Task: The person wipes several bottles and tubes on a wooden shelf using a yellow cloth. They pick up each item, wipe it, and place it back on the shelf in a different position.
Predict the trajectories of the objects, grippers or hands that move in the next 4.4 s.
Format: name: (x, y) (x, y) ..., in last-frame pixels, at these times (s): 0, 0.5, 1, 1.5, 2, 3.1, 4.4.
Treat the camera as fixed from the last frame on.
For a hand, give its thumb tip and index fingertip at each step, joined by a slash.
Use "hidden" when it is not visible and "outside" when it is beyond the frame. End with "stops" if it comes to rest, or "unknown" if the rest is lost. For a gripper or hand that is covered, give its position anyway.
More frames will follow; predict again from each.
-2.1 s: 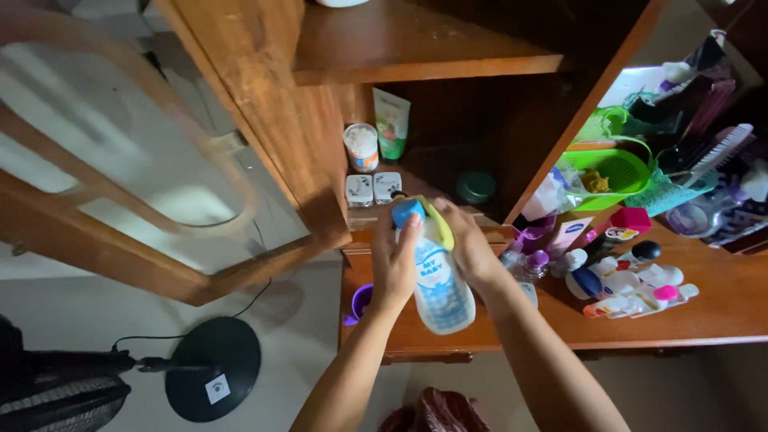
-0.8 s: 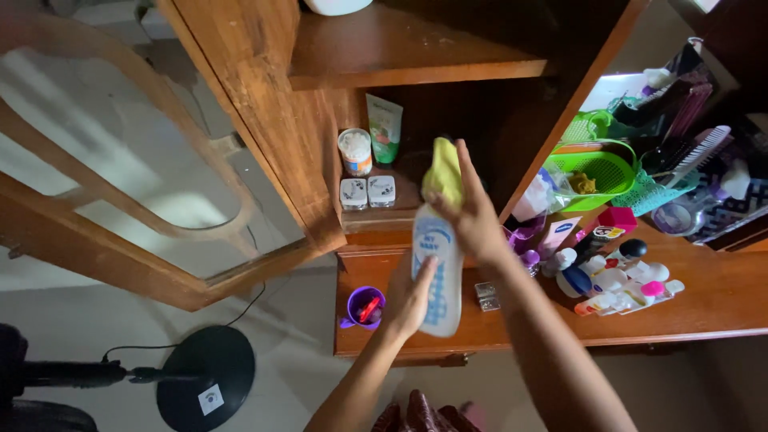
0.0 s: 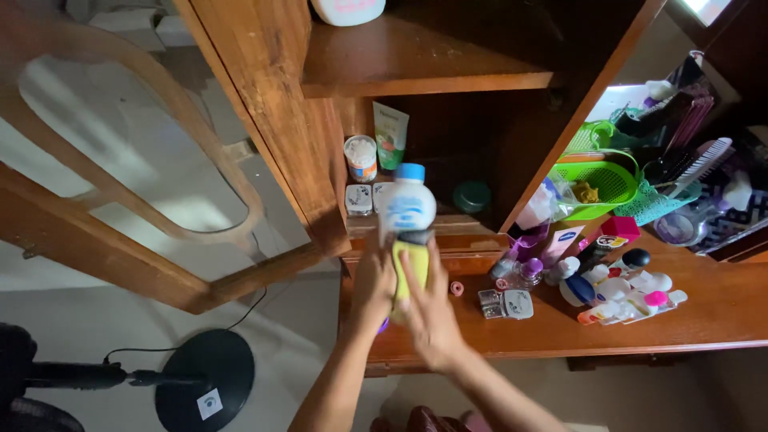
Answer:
white and blue My Baby bottle: (407, 223) (361, 189) outside outside outside hidden hidden
yellow and gray cloth: (410, 264) (401, 253) (423, 56) (387, 19) (365, 4) (564, 320) (433, 288)
left hand: (389, 234)/(391, 231) (354, 201)/(347, 184) outside outside (388, 8)/outside (508, 329)/(505, 286) (443, 304)/(431, 272)
right hand: (399, 300)/(398, 252) (392, 261)/(406, 208) (401, 45)/outside (374, 18)/outside (376, 12)/outside (577, 317)/(589, 312) (439, 316)/(427, 309)

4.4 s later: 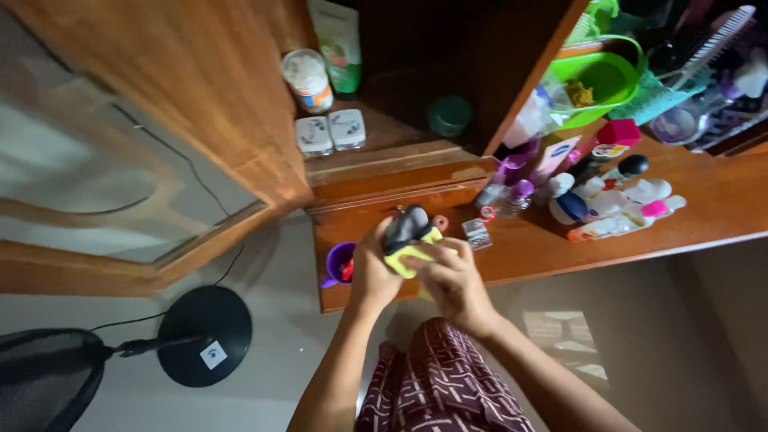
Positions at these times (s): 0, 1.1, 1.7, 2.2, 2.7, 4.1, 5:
yellow and gray cloth: (409, 242) (400, 220) (412, 225) (397, 226) (399, 230) (388, 199) (434, 236)
square container with white floral lid: hidden hidden (398, 241) hidden hidden hidden (376, 195)
left hand: (423, 257)/(407, 222) (433, 257)/(412, 226) (420, 259)/(399, 220) (380, 228)/(385, 241) (383, 220)/(389, 234) (389, 224)/(387, 214) (374, 196)/(366, 186)
right hand: (419, 273)/(404, 267) (400, 253)/(381, 225) (402, 226)/(393, 217) (393, 246)/(387, 218) (397, 243)/(394, 205) (396, 236)/(394, 216) (393, 217)/(395, 179)

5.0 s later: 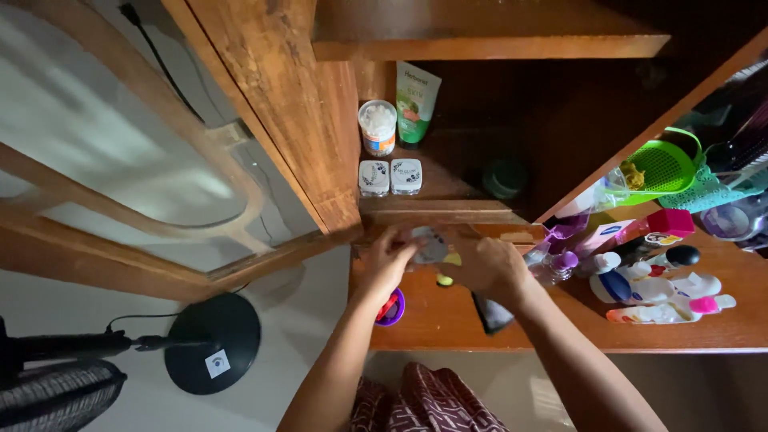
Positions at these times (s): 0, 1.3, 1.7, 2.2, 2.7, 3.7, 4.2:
yellow and gray cloth: (478, 294) (484, 216) (554, 288) (557, 358) (513, 296) (504, 275) (462, 255)
square container with white floral lid: (428, 245) (451, 179) (442, 177) stops
small clear plastic box: (516, 300) (516, 300) (516, 300) (506, 297) (500, 295) (489, 278) hidden
left hand: (423, 244)/(415, 232) (408, 241)/(417, 240) (484, 287)/(485, 278) (507, 318)/(496, 279) (509, 319)/(504, 278) (490, 288)/(478, 266) (475, 287)/(478, 282)
right hand: (441, 268)/(446, 232) (455, 198)/(461, 168) (544, 281)/(554, 247) (552, 344)/(564, 326) (513, 301)/(516, 277) (511, 249)/(502, 247) (467, 264)/(460, 258)

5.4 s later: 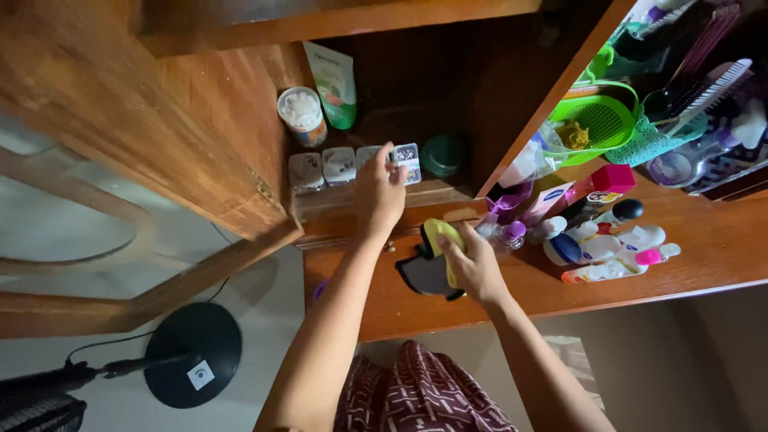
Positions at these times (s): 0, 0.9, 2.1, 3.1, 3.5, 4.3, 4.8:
yellow and gray cloth: (434, 258) (471, 278) (542, 321) (431, 234) (427, 262) (429, 242) (402, 233)
clear perfume bottle with purple cap: (510, 238) (510, 238) (503, 246) (401, 258) (407, 245) (399, 263) (387, 265)
left hand: (403, 165)/(391, 145) (417, 182)/(397, 165) (503, 265)/(496, 238) (424, 276)/(414, 249) (417, 251)/(405, 242) (386, 233)/(410, 244) (364, 243)/(391, 242)
right hand: (438, 244)/(441, 234) (478, 260)/(478, 250) (561, 309)/(566, 304) (422, 263)/(414, 233) (435, 232)/(419, 234) (409, 265)/(420, 267) (397, 257)/(391, 238)

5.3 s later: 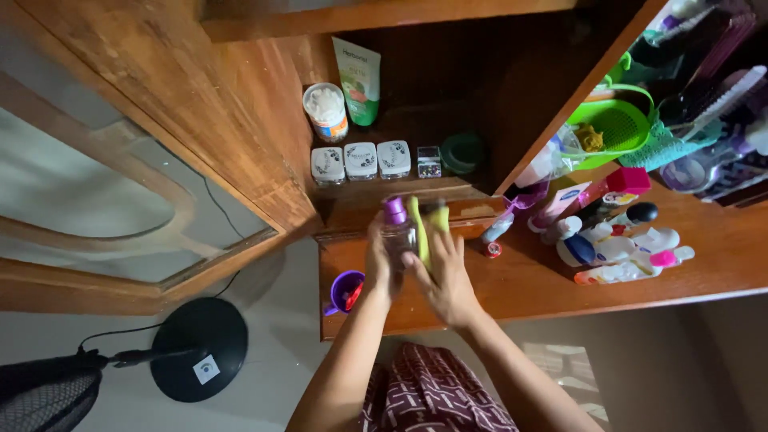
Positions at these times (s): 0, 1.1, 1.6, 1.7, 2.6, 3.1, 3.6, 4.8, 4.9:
yellow and gray cloth: (426, 224) (430, 221) (417, 219) (419, 222) (440, 244) (435, 237) (439, 238) (427, 214) (417, 203)
clear perfume bottle with purple cap: (398, 234) (406, 234) (420, 214) (410, 219) (411, 231) (410, 228) (417, 236) (384, 203) (384, 204)
left hand: (375, 208)/(399, 212) (425, 250)/(394, 226) (382, 210)/(396, 222) (412, 238)/(391, 223) (434, 261)/(418, 224) (431, 239)/(414, 220) (422, 233)/(414, 212) (380, 213)/(387, 210) (388, 209)/(398, 218)
right hand: (404, 258)/(416, 226) (425, 234)/(420, 229) (398, 239)/(398, 224) (405, 242)/(401, 230) (432, 212)/(420, 216) (433, 204)/(413, 215) (416, 201)/(421, 203) (392, 264)/(382, 229) (401, 242)/(392, 218)

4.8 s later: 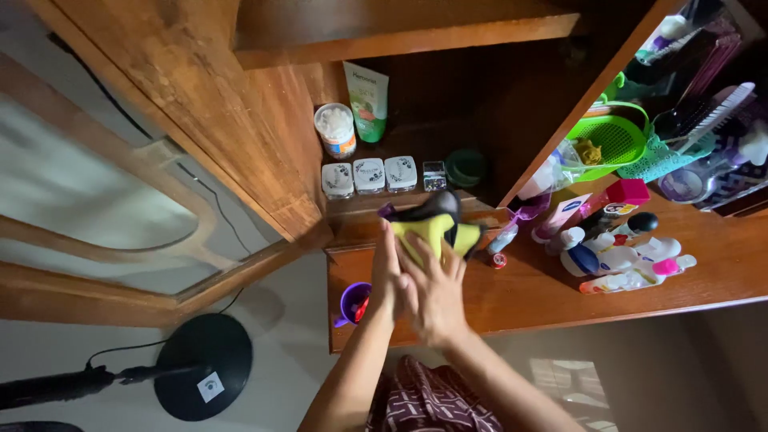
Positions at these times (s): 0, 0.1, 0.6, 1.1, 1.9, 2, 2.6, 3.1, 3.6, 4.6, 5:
yellow and gray cloth: (432, 228) (421, 218) (435, 218) (436, 282) (455, 254) (450, 259) (454, 270) (456, 281) (456, 277) (446, 44) (402, 22)
clear perfume bottle with purple cap: (389, 218) (389, 219) (391, 223) (428, 239) (452, 97) outside outside outside outside stops
left hand: (385, 228)/(392, 226) (393, 224)/(402, 232) (404, 227)/(398, 223) (450, 257)/(422, 226) (474, 138)/(446, 107) (496, 25)/outside outside outside outside (403, 104)/(316, 22) (408, 125)/(329, 27)
right hand: (399, 278)/(388, 244) (407, 256)/(397, 233) (413, 254)/(409, 216) (457, 221)/(422, 229) (477, 214)/(461, 230) (468, 221)/(453, 239) (470, 239)/(458, 252) (469, 250)/(459, 263) (472, 249)/(463, 262) (441, 64)/(458, 57) (387, 95)/(365, 61)

